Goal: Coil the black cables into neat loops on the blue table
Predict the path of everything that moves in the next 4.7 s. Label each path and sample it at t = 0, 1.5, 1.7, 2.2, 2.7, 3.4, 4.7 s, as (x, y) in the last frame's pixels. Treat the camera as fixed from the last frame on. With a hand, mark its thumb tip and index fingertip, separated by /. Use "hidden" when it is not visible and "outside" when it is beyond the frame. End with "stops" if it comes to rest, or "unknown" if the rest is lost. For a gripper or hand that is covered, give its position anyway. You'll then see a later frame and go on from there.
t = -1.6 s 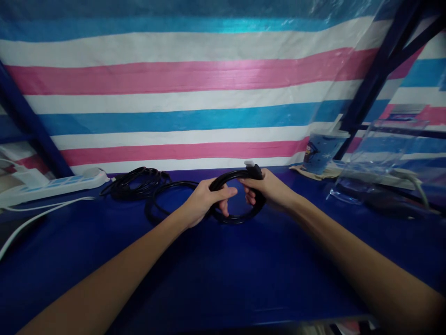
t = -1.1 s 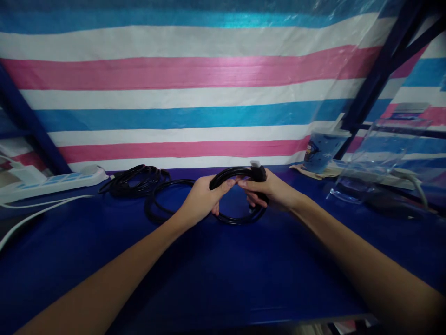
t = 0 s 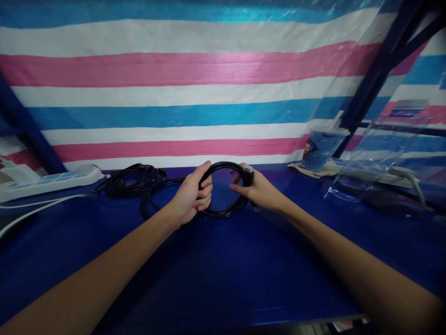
black HDMI cable: (224, 189) (228, 194) (226, 191) (228, 200) (211, 178) (223, 181) (235, 206)
left hand: (209, 159)/(204, 185) (222, 168)/(215, 189) (215, 165)/(207, 187) (238, 180)/(228, 192) (178, 143)/(183, 171) (197, 156)/(197, 183) (242, 202)/(234, 196)
right hand: (231, 186)/(232, 179) (234, 177)/(233, 171) (234, 175)/(236, 175) (241, 179)/(238, 179) (227, 176)/(226, 179) (232, 167)/(234, 165) (246, 183)/(232, 146)

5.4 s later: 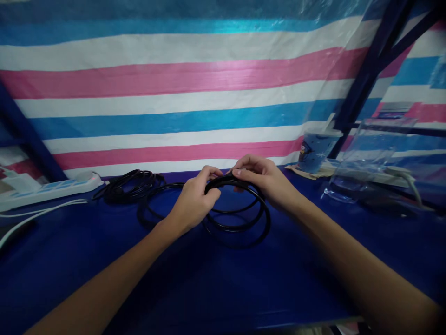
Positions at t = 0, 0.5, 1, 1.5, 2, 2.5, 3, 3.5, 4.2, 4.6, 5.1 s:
black HDMI cable: (236, 208) (235, 205) (227, 209) (223, 205) (225, 196) (224, 196) (220, 196) (225, 198) (256, 184) stops
left hand: (216, 190)/(223, 177) (224, 187)/(226, 174) (211, 188)/(225, 176) (222, 195)/(221, 193) (209, 196)/(215, 186) (205, 201)/(212, 193) (211, 185)/(206, 196) (234, 188)/(223, 193) (252, 175)/(247, 176) (251, 175)/(247, 168) (248, 177)/(245, 172)
right hand: (232, 172)/(236, 172) (248, 156)/(249, 153) (226, 195)/(223, 186) (230, 191)/(229, 193) (229, 183)/(229, 182) (234, 188)/(238, 187) (228, 184)/(227, 185) (238, 188)/(227, 184) (262, 176)/(255, 173) (265, 174)/(259, 170) (263, 176)/(265, 174)

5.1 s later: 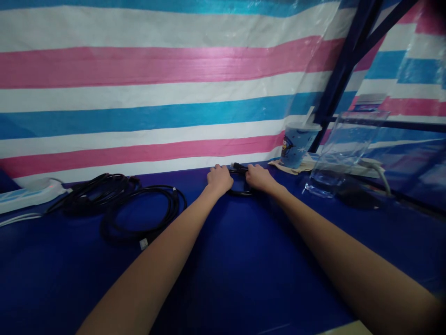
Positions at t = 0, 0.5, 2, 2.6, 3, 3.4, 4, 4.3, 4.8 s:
right hand: (245, 173)/(247, 171) (253, 173)/(249, 168) (239, 176)/(235, 162) (251, 170)/(254, 178) unknown

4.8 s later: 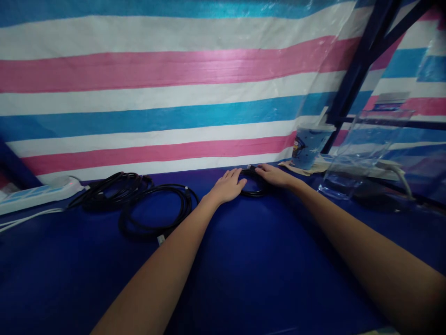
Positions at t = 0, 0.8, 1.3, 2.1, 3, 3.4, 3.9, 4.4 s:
black HDMI cable: (159, 213) (159, 210) (160, 180) (180, 210) (192, 197) (196, 200) (197, 198) (253, 160)
left hand: (245, 177)/(240, 168) (188, 233)/(177, 226) (159, 147)/(153, 161) (202, 178)/(203, 170) (185, 181)/(178, 180) (184, 176)/(185, 179) (189, 189)/(187, 191) (232, 151)/(233, 155)
right hand: (255, 168)/(254, 170) (232, 163)/(228, 163) (177, 201)/(175, 208) (202, 170)/(199, 146) (196, 182)/(197, 186) (198, 173)/(198, 179) (199, 180)/(213, 190) (257, 143)/(258, 150)

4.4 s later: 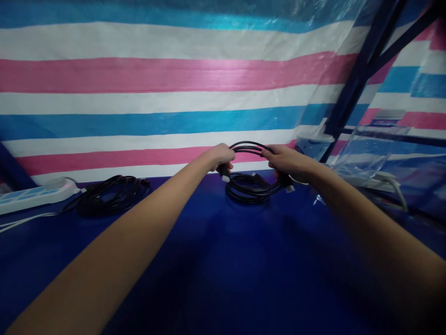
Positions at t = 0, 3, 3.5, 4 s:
black HDMI cable: (254, 169) (235, 198) stops
black HDMI cable: (117, 195) (131, 181) (131, 191) (135, 205)
black HDMI cable: (103, 197) (50, 184) (73, 186) (98, 188)
left hand: (234, 159)/(235, 162) (34, 154)/(41, 166) unknown
right hand: (259, 152)/(259, 159) (151, 158)/(151, 161) (169, 156)/(174, 162) (165, 158)/(165, 142)

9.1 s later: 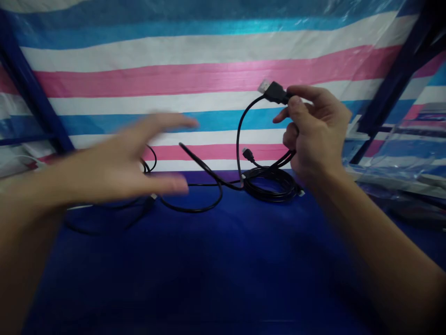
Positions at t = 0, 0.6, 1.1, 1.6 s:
black HDMI cable: (229, 169) (233, 198) (210, 186) (219, 189)
left hand: (171, 179)/(172, 126) (235, 152)/(224, 125) (195, 159)/(195, 165) (209, 158)/(206, 157)
right hand: (289, 99)/(285, 91) (247, 145)/(235, 142) (225, 156)/(216, 152) (224, 169)/(220, 153)

